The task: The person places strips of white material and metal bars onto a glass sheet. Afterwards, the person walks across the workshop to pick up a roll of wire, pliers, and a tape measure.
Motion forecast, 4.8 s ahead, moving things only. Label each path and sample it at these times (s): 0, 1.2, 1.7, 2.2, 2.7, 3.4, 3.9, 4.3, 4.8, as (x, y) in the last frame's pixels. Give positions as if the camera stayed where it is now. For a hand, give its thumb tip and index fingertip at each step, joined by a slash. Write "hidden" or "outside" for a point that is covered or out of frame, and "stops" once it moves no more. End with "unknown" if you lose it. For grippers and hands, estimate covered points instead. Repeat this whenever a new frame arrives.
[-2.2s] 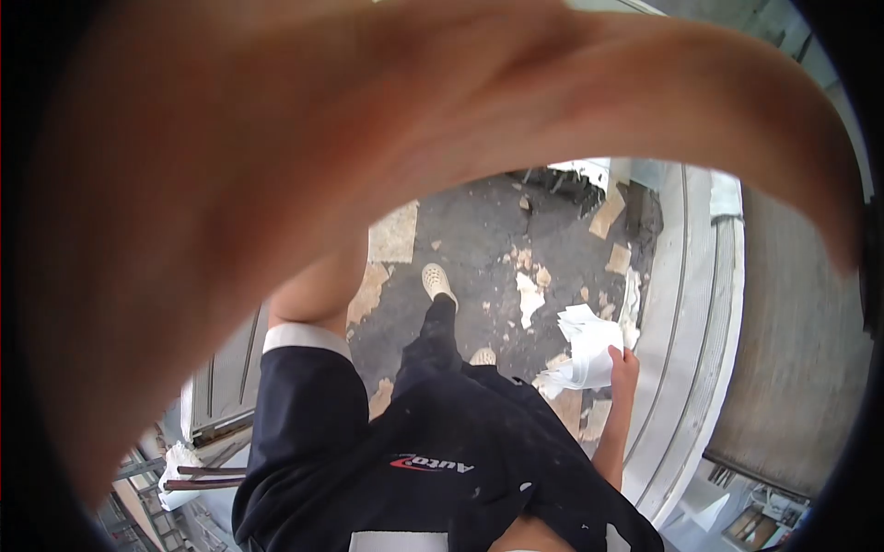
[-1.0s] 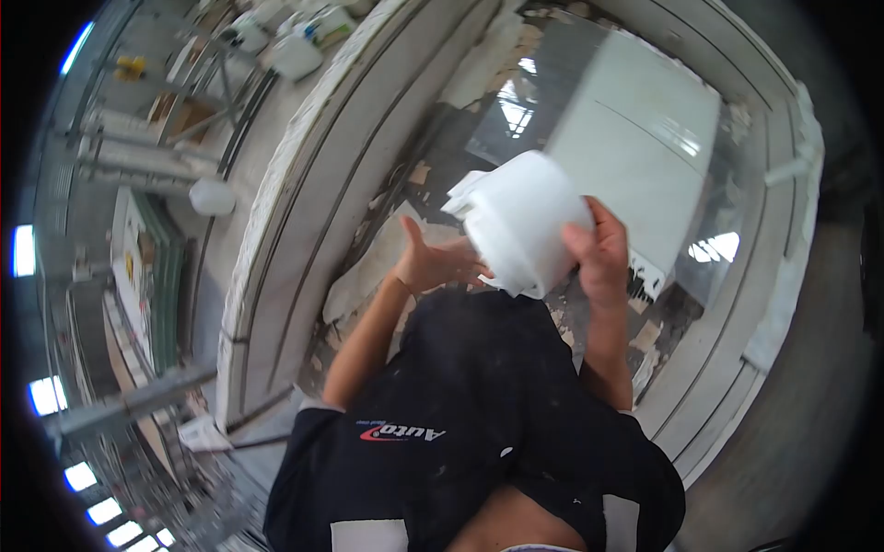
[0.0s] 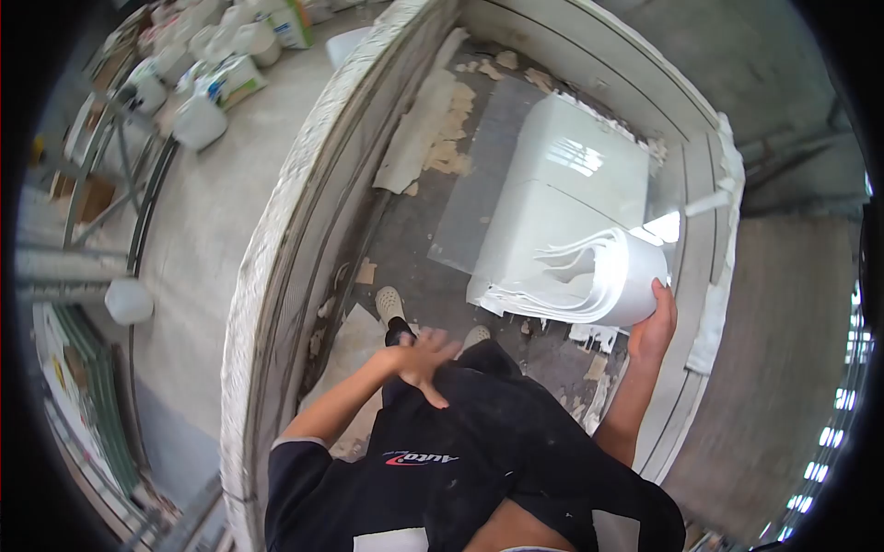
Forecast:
bundle of white strips: (608, 279) (606, 257) (593, 269) hidden hidden hidden hidden (580, 269) (562, 282)
left hand: (439, 413)/(463, 345) (488, 359)/(480, 390) (402, 161)/(498, 249) unknown
right hand: (660, 284)/(651, 271) (655, 264)/(649, 256) (652, 274)/(643, 267) (659, 282)/(650, 273) (660, 282)/(651, 272) (653, 276)/(644, 268) (662, 282)/(657, 270) (638, 268)/(628, 259) (635, 302)/(624, 288)

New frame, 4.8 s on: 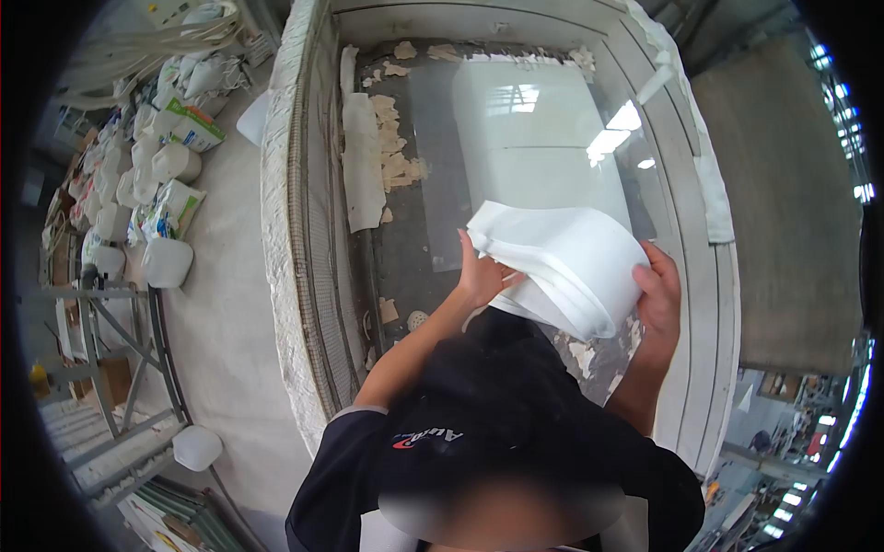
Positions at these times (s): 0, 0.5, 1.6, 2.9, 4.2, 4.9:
bundle of white strips: (566, 265) (601, 223) (504, 44) (516, 109) (466, 119) (453, 140)
left hand: (464, 230)/(518, 244) (526, 144)/(534, 151) (478, 1)/(476, 8) (471, 35)/(465, 32) (432, 60)/(428, 62) (452, 90)/(435, 95)
right hand: (639, 266)/(624, 253) (680, 275)/(669, 266) (541, 101)/(540, 99) (491, 214)/(486, 219) (488, 174)/(498, 185) (480, 206)/(460, 218)

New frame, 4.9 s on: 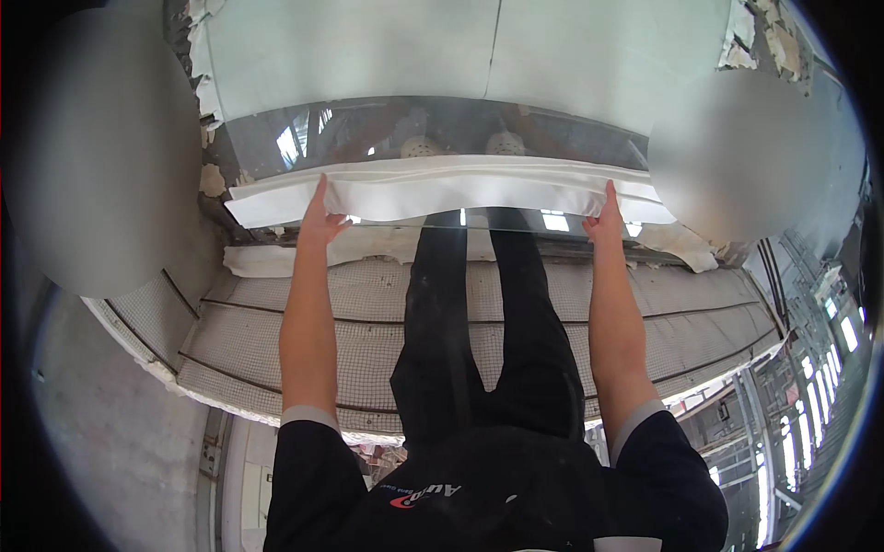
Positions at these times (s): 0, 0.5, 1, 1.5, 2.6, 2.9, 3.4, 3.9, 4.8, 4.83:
long white strip: hidden (485, 194) (486, 88) (457, 81) (473, 71) (480, 71) (476, 72) (467, 84) stops
left hand: (320, 179)/(327, 194) (321, 194)/(332, 203) (278, 84)/(285, 96) (294, 73)/(295, 93) (322, 74)/(327, 85) (346, 57)/(335, 87) (363, 87)/(331, 100) (387, 183)/(378, 203) (273, 184)/(287, 170) (267, 184)/(282, 168)
right hand: (611, 184)/(601, 204) (642, 202)/(641, 224) (641, 107)/(651, 139) (626, 112)/(621, 127) (617, 117)/(620, 117) (634, 108)/(635, 122) (644, 130)/(649, 143) (641, 176)/(650, 196) (758, 143)/(748, 133) (757, 144)/(749, 134)

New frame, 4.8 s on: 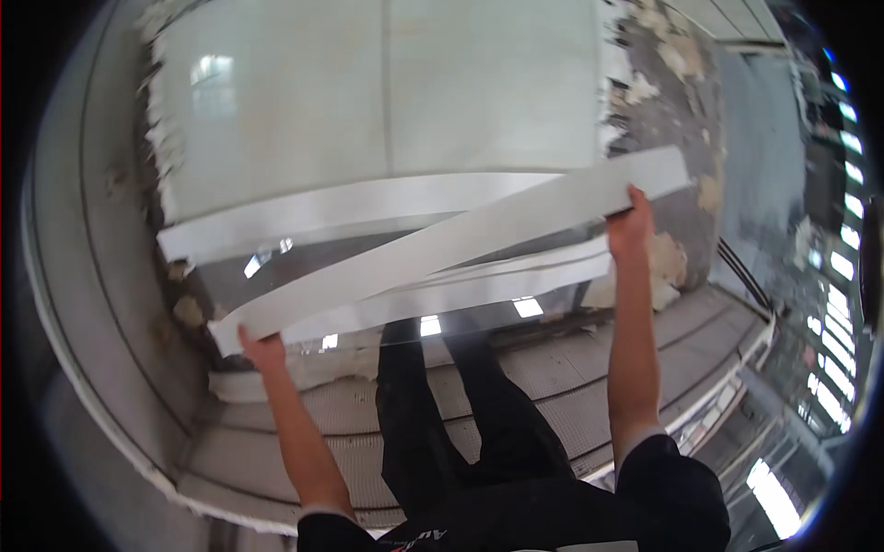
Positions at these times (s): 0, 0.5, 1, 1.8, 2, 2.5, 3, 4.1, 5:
long white strip: (449, 243) (410, 137) (396, 58) (377, 59) (372, 64) (415, 68) (418, 74) (358, 84) (358, 84)
long white strip: hidden hidden hidden hidden hidden hidden hidden (451, 298) (425, 400)
left hand: (239, 324)/(248, 311) (138, 226)/(147, 213) (254, 178)/(246, 172) (307, 107)/(292, 76) (303, 118)/(289, 86) (305, 129)/(288, 95) (276, 133)/(265, 105) (321, 310)/(316, 332) (289, 437)/(307, 432)
right hand: (632, 188)/(624, 182) (650, 143)/(642, 135) (565, 122)/(587, 121) (490, 100)/(512, 70) (486, 101)/(508, 70) (479, 110)/(515, 78) (461, 115)/(494, 85) (548, 262)/(564, 289) (584, 316)/(578, 319)

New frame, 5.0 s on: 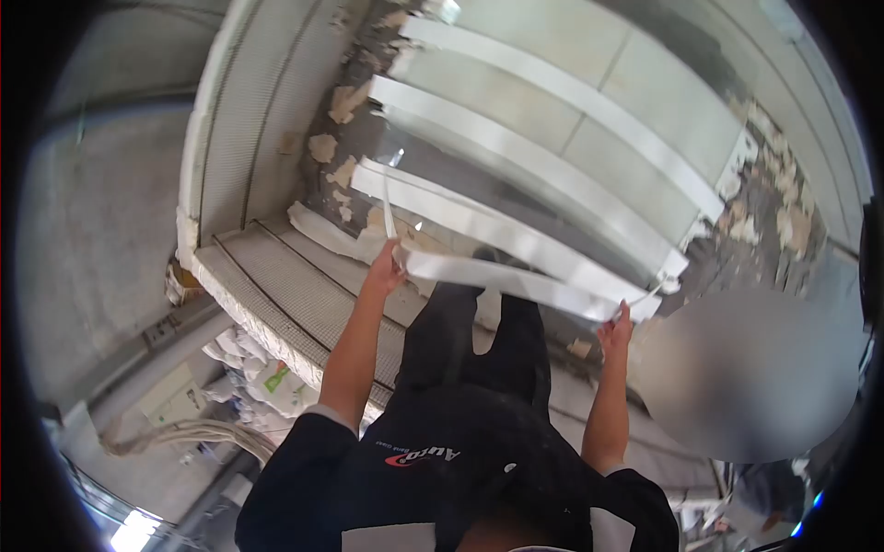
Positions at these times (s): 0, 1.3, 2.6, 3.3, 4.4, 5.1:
long white strip: (504, 279) (244, 116) outside hidden outside (586, 21)
left hand: (397, 238)/(406, 249) (181, 232)/(201, 224) outside outside outside outside

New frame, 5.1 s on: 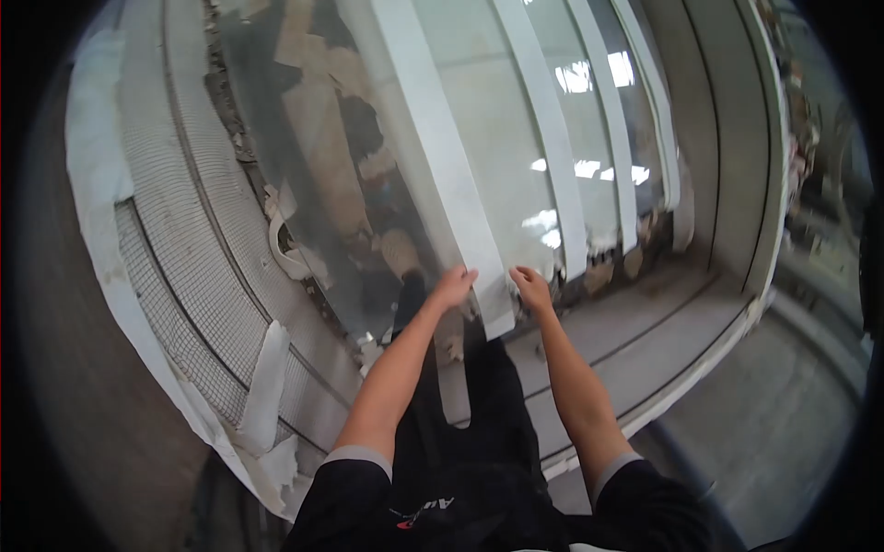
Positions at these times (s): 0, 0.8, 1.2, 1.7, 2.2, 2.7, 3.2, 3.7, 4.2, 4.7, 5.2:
long white strip: (435, 131) (457, 175) (456, 184) (437, 113) (425, 86) (426, 93) (431, 120) stops
left hand: (476, 272)/(471, 275) (482, 263)/(469, 252) (502, 261)/(502, 224) (480, 186)/(478, 143) (466, 178)/(457, 124) (465, 172)/(454, 123) (441, 395)/(426, 390) (425, 450)/(423, 440) (371, 428)/(375, 423) (377, 415)/(377, 409) (447, 411)/(440, 405)
right hand: (513, 270)/(517, 269) (522, 310)/(528, 304) (509, 314)/(514, 319) (505, 315)/(518, 308) (497, 321)/(525, 294) (498, 321)/(527, 296) (557, 353)/(557, 345) (637, 336)/(633, 331) (567, 416)/(566, 412) (571, 449)/(568, 446) (613, 387)/(608, 386)

